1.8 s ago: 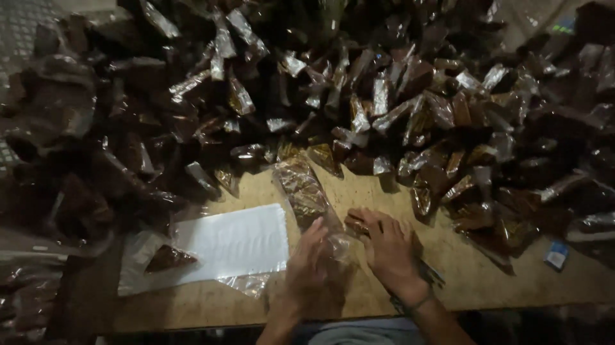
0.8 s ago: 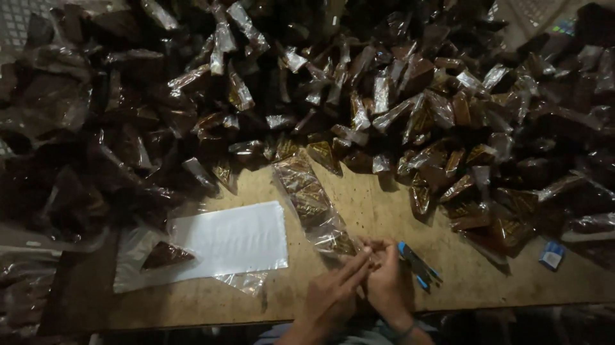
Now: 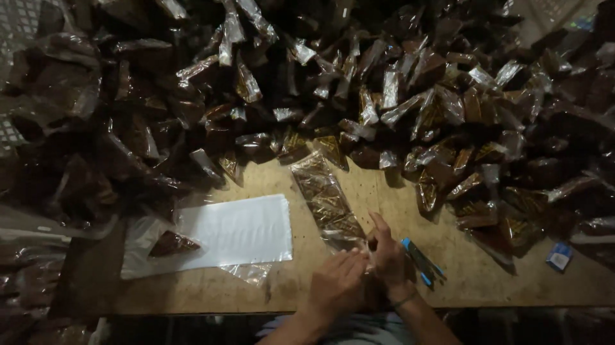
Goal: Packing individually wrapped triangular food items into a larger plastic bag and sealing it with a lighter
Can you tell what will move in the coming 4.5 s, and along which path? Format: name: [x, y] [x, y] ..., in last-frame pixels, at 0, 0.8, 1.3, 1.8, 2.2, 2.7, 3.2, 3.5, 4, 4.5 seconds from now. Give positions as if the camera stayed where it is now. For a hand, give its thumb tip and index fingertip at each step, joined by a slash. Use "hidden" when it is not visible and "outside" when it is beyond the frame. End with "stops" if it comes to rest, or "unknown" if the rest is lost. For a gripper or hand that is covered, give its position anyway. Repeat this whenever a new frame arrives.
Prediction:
clear plastic bag of triangular snacks: [329, 208] [336, 209] [348, 264] [355, 267] [361, 270] [363, 276] [360, 278] [357, 272] [363, 278] [384, 283]
left hand: [366, 270]/[366, 253] [341, 255]/[332, 221] [360, 194]/[366, 150] [359, 243]/[358, 248] [366, 248]/[368, 253] [359, 242]/[357, 248] [352, 270]/[352, 265] [351, 264]/[346, 265] [351, 278]/[337, 278] [387, 294]/[374, 290]
right hand: [366, 244]/[374, 213] [364, 242]/[357, 217] [396, 259]/[388, 255] [373, 277]/[388, 274] [385, 291]/[381, 278] [395, 256]/[380, 229] [414, 255]/[410, 229] [407, 272]/[386, 246] [392, 265]/[400, 287] [412, 270]/[417, 261]

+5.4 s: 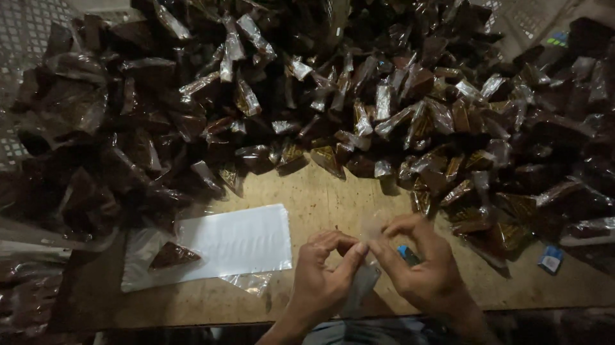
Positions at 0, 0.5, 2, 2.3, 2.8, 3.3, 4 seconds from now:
clear plastic bag of triangular snacks: [363, 273] [360, 272] [395, 288] [401, 288] [391, 286] outside hidden
blue and black stapler: [409, 256] hidden [442, 249] [435, 260] [438, 253] [421, 244] [426, 253]
wrapped reddish-brown triangular snack: [172, 256] [172, 256] [172, 256] [172, 256] [172, 256] [172, 256] [213, 237]
left hand: [363, 249]/[363, 256] [369, 267]/[357, 235] [393, 275]/[394, 276] [401, 275]/[399, 276] [392, 317]/[384, 277] [241, 330]/[221, 340] [191, 257]/[200, 248]
right hand: [378, 250]/[389, 237] [373, 257]/[373, 265] [478, 218]/[454, 225] [443, 239]/[431, 248] [472, 210]/[448, 229] [400, 232]/[414, 227] [363, 258]/[363, 249]

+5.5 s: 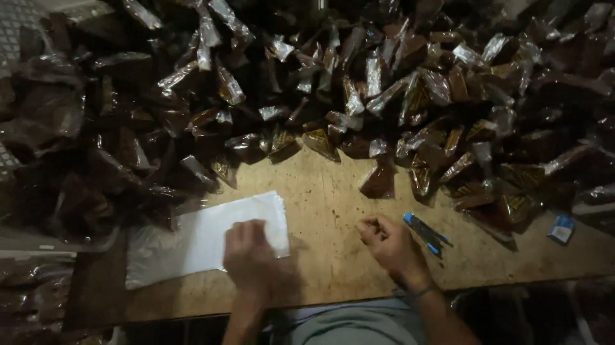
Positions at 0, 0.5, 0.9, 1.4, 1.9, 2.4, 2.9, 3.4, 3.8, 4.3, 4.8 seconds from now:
clear plastic bag: hidden [292, 229] [291, 227] [291, 218] [289, 214] [291, 213] [290, 208] [284, 205] [288, 210] [288, 213] [284, 209]
wrapped reddish-brown triangular snack: [379, 182] [379, 182] [379, 182] [379, 182] [363, 189] [368, 212] stops
wrapped triangular snack with gold print: hidden hidden hidden hidden hidden hidden hidden [359, 178] [357, 186] [372, 206] [347, 213]
left hand: [260, 228]/[263, 224] [353, 264]/[351, 246] [368, 276]/[342, 242] [346, 259]/[337, 259] [331, 249]/[333, 235] [338, 249]/[337, 247] [349, 255]/[348, 236] [343, 250]/[340, 223] [350, 255]/[345, 232] [342, 261]/[347, 248] [342, 266]/[346, 243]
right hand: [361, 229]/[361, 226] [361, 246]/[367, 227] [359, 246]/[354, 231] [354, 230]/[354, 213] [351, 232]/[349, 220] [407, 82]/[441, 41] [376, 127]/[396, 104] [389, 189]/[387, 171] [373, 186]/[369, 173] [377, 211]/[372, 195] [339, 227]/[340, 208]

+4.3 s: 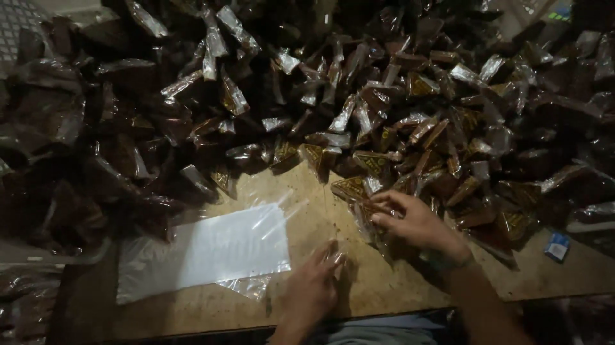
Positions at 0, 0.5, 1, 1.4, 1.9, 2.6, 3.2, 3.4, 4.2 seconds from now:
clear plastic bag: [285, 222] [282, 218] [283, 219] [285, 219] [288, 219] [290, 212] [290, 216] [293, 215] [306, 215]
wrapped triangular snack with gold print: [370, 215] [346, 223] [349, 230] [358, 241] [351, 242] [370, 239] [359, 254] [356, 259] [328, 224]
left hand: [341, 270]/[346, 257] [341, 276]/[345, 253] [332, 268]/[331, 245] [331, 283]/[337, 258] [337, 283]/[340, 258] [340, 270]/[343, 245] [342, 277]/[346, 239] [347, 270]/[351, 235] [330, 269]/[330, 242]
right hand: [375, 221]/[370, 204] [338, 237]/[339, 217] [339, 248]/[338, 225] [357, 262]/[350, 240] [349, 263]/[348, 231] [377, 262]/[362, 235] [362, 277]/[382, 246] [358, 278]/[354, 251] [353, 238]/[345, 222]

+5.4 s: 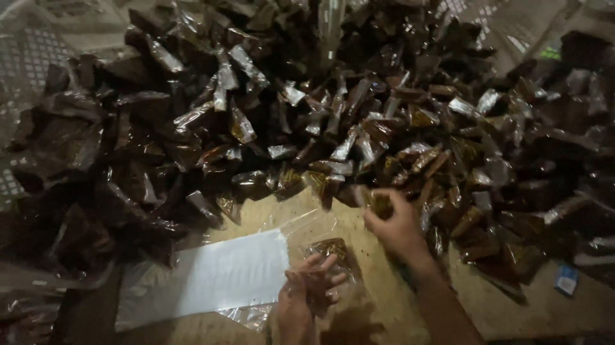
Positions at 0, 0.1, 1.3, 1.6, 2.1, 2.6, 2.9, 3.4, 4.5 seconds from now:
clear plastic bag: [309, 243] [308, 241] [319, 251] [319, 252] [314, 252] [312, 249] [306, 236] [311, 251] [310, 231]
wrapped triangular snack with gold print: [330, 251] [324, 249] [327, 250] [327, 251] [323, 253] [326, 255] [323, 249] [316, 241] [308, 219]
wrapped triangular snack with gold print: [377, 202] [361, 238] [381, 315] [356, 313] [333, 286] [336, 276] hidden hidden [311, 241]
wrapped triangular snack with gold print: [371, 208] [371, 208] [371, 208] [371, 208] [371, 208] [371, 208] [371, 208] [371, 208] [357, 222]
left hand: [286, 273]/[317, 258] [284, 265]/[328, 248] [324, 293]/[288, 266] [315, 298]/[291, 268] [331, 317]/[305, 281] [351, 290]/[327, 243] [347, 282]/[342, 258] [359, 283]/[347, 253] [332, 300]/[337, 263]
right hand: [365, 218]/[373, 194] [353, 260]/[351, 230] [401, 334]/[392, 304] [371, 335]/[367, 297] [344, 307]/[339, 287] [337, 295]/[342, 285] [347, 285]/[353, 260] [338, 286]/[343, 250] [352, 247]/[353, 232]

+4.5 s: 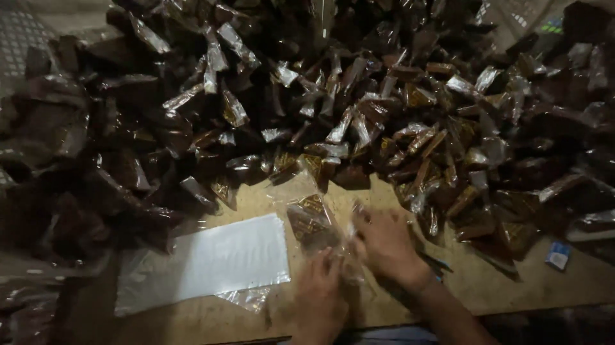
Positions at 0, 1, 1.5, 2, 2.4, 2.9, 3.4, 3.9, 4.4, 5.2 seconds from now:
clear plastic bag: [312, 222] [311, 235] [312, 242] [316, 249] [320, 251] [321, 246] [316, 230] stops
wrapped triangular snack with gold print: [310, 210] [308, 222] [307, 224] [306, 227] [306, 227] [312, 221] [309, 195] stops
wrapped triangular snack with gold print: [313, 232] [312, 245] [311, 248] [313, 251] [310, 247] [310, 239] [305, 214] stops
wrapped triangular snack with gold print: [361, 215] [346, 247] [361, 248] [372, 286] [346, 272] [329, 259] [318, 232] stops
left hand: [333, 291]/[340, 255] [336, 296]/[338, 284] [330, 297]/[340, 282] [354, 304]/[359, 264] [359, 302]/[371, 282] [342, 313]/[342, 293] [339, 294]/[336, 271] [353, 267]/[358, 253] [352, 274]/[349, 271] [341, 261]/[344, 272]
right hand: [354, 239]/[356, 224] [337, 253]/[346, 233] [355, 266]/[354, 237] [366, 304]/[385, 272] [367, 289]/[371, 276] [348, 277]/[355, 277] [423, 220]/[429, 223] [367, 304]/[375, 256] [367, 292]/[373, 290] [373, 309]/[388, 303]

